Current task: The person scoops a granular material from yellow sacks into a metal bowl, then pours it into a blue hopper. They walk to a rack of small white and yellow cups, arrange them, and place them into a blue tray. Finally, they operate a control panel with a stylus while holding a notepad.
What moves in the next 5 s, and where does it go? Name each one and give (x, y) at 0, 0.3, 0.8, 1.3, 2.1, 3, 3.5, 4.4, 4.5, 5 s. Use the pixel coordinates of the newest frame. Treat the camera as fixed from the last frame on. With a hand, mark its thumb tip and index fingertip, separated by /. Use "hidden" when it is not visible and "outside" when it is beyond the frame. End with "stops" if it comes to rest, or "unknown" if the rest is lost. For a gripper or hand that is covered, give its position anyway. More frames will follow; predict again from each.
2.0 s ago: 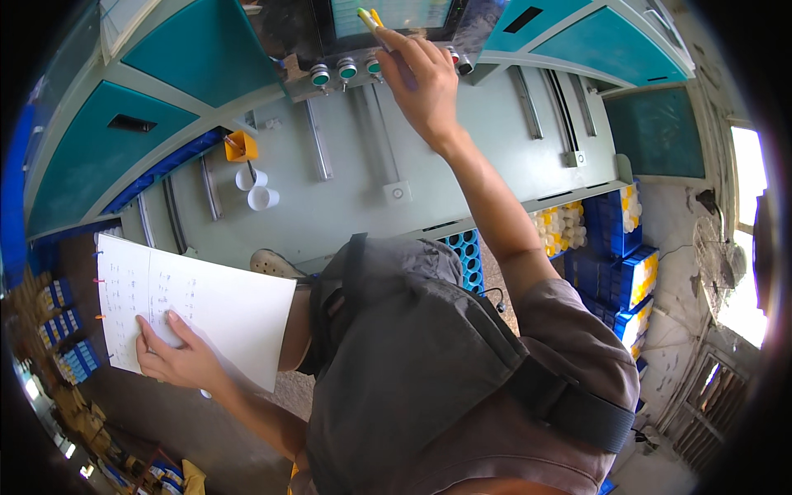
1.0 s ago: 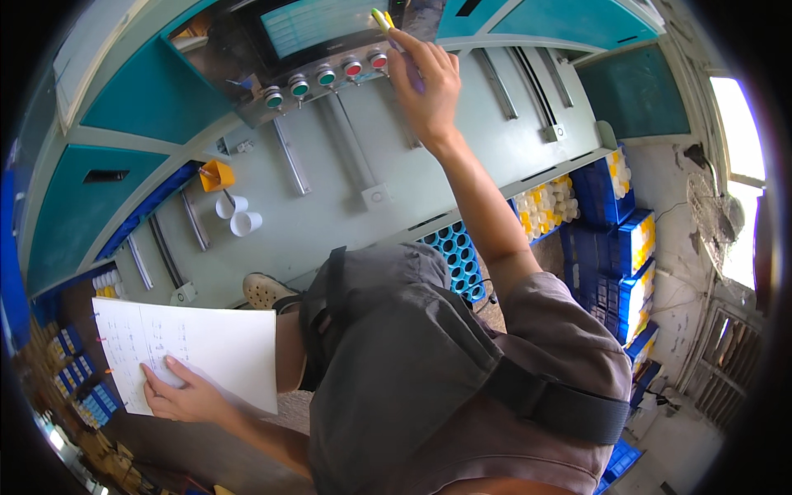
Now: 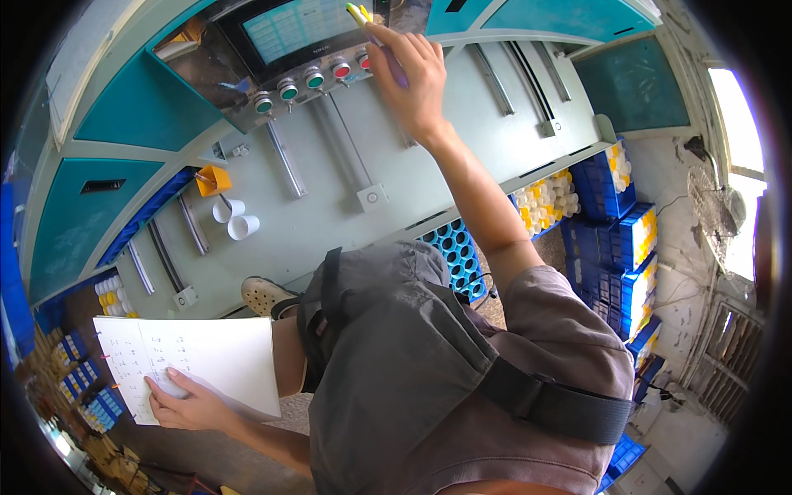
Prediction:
purple and yellow stylus pen: (379, 42) (380, 45) (393, 48) (389, 58) (395, 34) (385, 61) (385, 47) (393, 52) (393, 57) (393, 39)
right hand: (373, 49)/(371, 31) (375, 47)/(374, 32) (385, 51)/(386, 33) (382, 61)/(380, 44) (388, 36)/(386, 19) (376, 64)/(373, 48) (377, 50)/(377, 32) (388, 54)/(385, 38) (387, 57)/(384, 42) (387, 41)/(385, 23)

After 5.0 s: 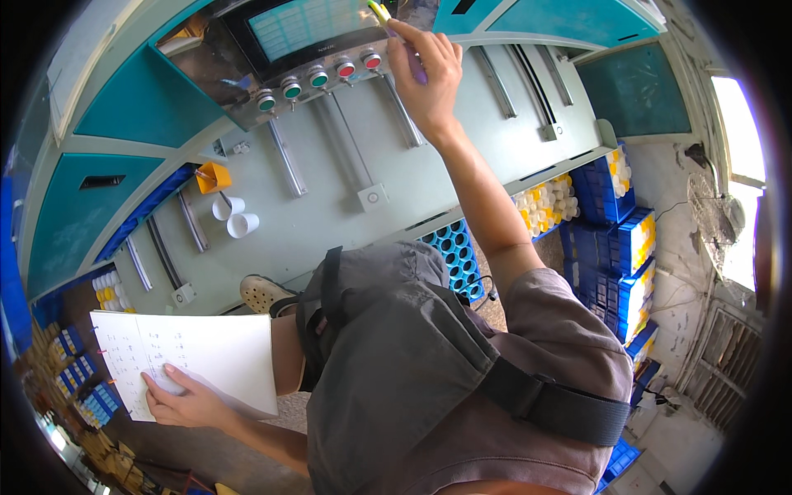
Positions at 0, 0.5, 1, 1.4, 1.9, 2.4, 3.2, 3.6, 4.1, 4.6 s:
purple and yellow stylus pen: (398, 40) (392, 40) (367, 40) (370, 38) (374, 42) (373, 35) (338, 40) (342, 39) (367, 54) (397, 36)
right hand: (392, 41)/(391, 23) (380, 45)/(382, 25) (358, 48)/(360, 26) (364, 46)/(363, 25) (367, 49)/(367, 28) (364, 42)/(364, 21) (335, 46)/(329, 25) (337, 45)/(331, 25) (360, 61)/(360, 42) (394, 48)/(394, 31)

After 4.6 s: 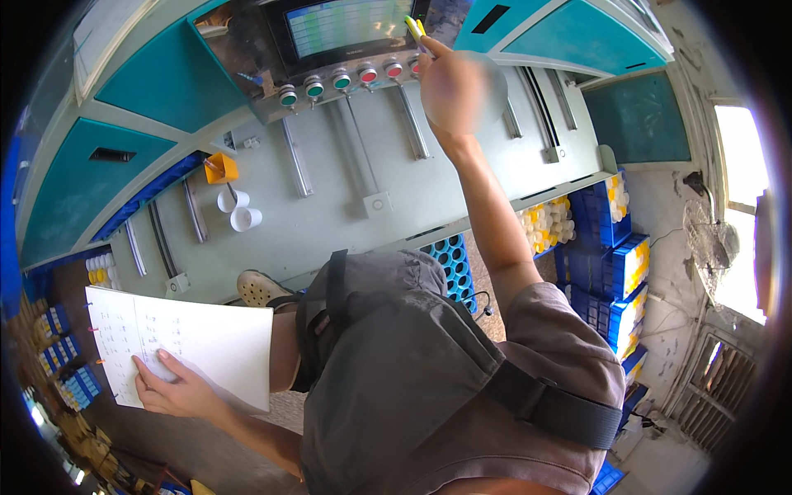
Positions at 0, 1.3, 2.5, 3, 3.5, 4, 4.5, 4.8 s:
purple and yellow stylus pen: (423, 48) (384, 63) (421, 57) (420, 60) (422, 58) (413, 76) (404, 73) (400, 77)
right hand: (419, 59)/(422, 43) (381, 72)/(379, 51) (415, 62)/(416, 45) (413, 66)/(413, 47) (413, 62)/(416, 44) (411, 85)/(410, 67) (403, 76)/(398, 60) (400, 82)/(396, 64)

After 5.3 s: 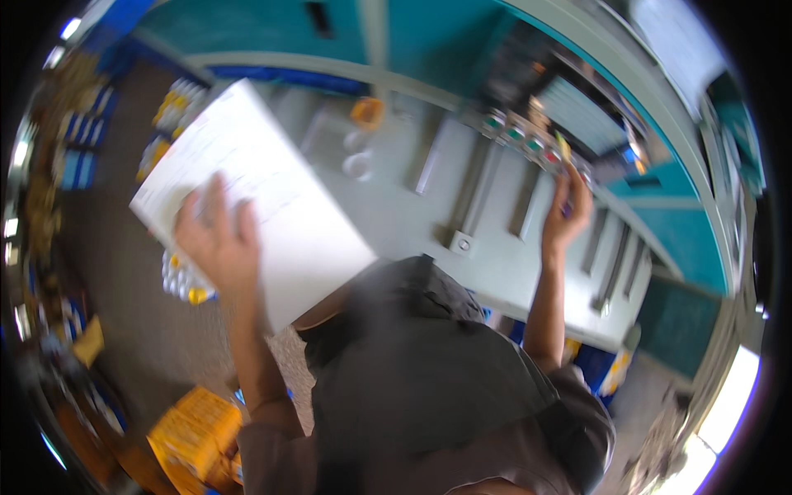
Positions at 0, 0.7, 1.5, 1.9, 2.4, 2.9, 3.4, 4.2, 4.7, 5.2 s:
white notepad with colored rings: (254, 204) (253, 220) (245, 221) stops
purple and yellow stylus pen: (568, 172) (563, 138) (584, 158) (567, 161) (571, 135) (570, 160) (573, 158) (571, 139) (574, 157) (569, 164)
left hand: (245, 201)/(219, 176) (228, 204)/(207, 178) stops
right hand: (560, 179)/(569, 164) (553, 141)/(566, 127) (578, 157)/(587, 147) (564, 161)/(570, 151) (563, 136)/(574, 126) (568, 159)/(575, 150) (566, 160)/(573, 151) (564, 144)/(577, 133) (569, 155)/(578, 145) (563, 161)/(572, 152)

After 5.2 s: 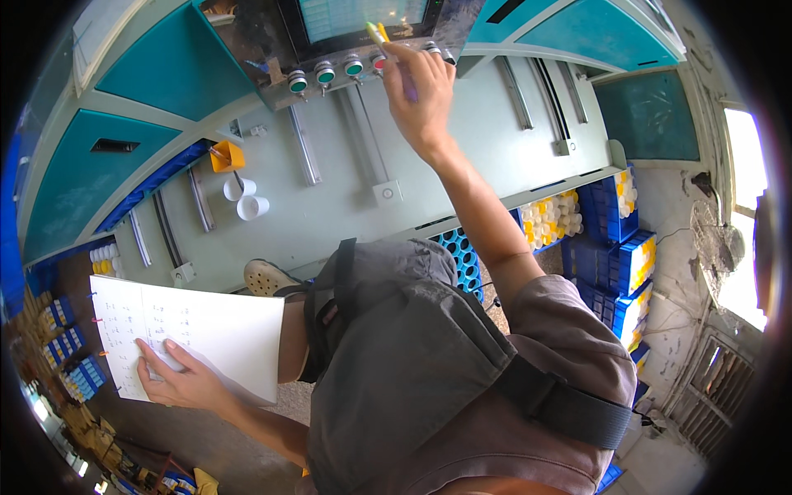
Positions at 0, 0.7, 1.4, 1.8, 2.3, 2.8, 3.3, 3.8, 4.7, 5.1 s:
white notepad with colored rings: (186, 342) (187, 342) (188, 341) (186, 341) (188, 341) (180, 342) (197, 361) (197, 368) stops
purple and yellow stylus pen: (392, 59) (369, 35) (386, 38) (394, 53) (374, 42) (405, 43) (428, 50) (426, 35) (403, 55) (407, 48)
left hand: (165, 342)/(139, 339) (164, 343)/(139, 340) (165, 342)/(139, 339) (165, 343)/(139, 340) (165, 342)/(140, 339) (177, 338)/(145, 338) (174, 360)/(147, 353) (173, 369)/(147, 364) stops
right hand: (383, 62)/(383, 47) (366, 43)/(366, 25) (381, 47)/(381, 34) (388, 56)/(388, 42) (368, 50)/(370, 32) (406, 48)/(401, 30) (423, 58)/(426, 41) (418, 39)/(422, 24) (400, 60)/(398, 44) (401, 53)/(403, 37)

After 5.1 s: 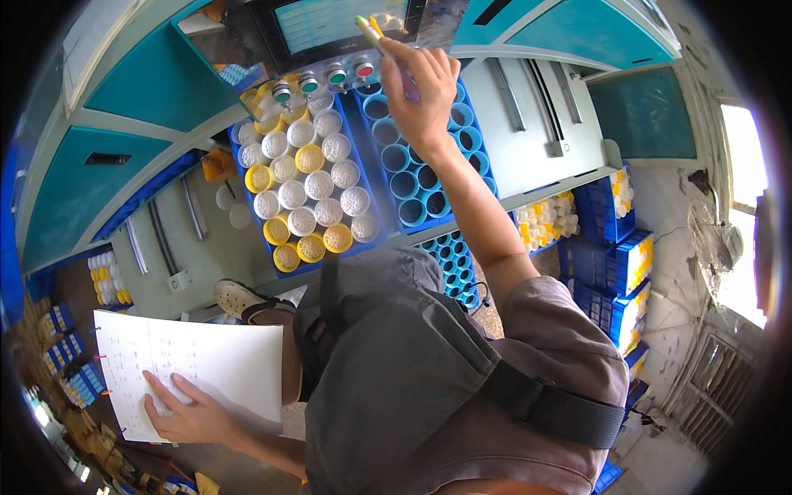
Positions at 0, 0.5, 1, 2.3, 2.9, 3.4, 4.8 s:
white notepad with colored rings: (192, 377) (192, 375) (191, 375) (191, 377) (190, 377) (190, 375) (179, 368)
purple and yellow stylus pen: (389, 56) (404, 38) (395, 51) (393, 56) (402, 62) (384, 47) hidden
left hand: (169, 377)/(144, 372) (169, 376)/(143, 370) (170, 376)/(144, 370) (170, 378)/(144, 373) (170, 379)/(145, 374) (172, 377)/(146, 372) (187, 364)/(159, 354)
right hand: (383, 61)/(384, 44) (396, 45)/(400, 28) (393, 55)/(392, 40) (392, 54)/(389, 41) (401, 64)/(397, 51) (384, 49)/(379, 33) outside

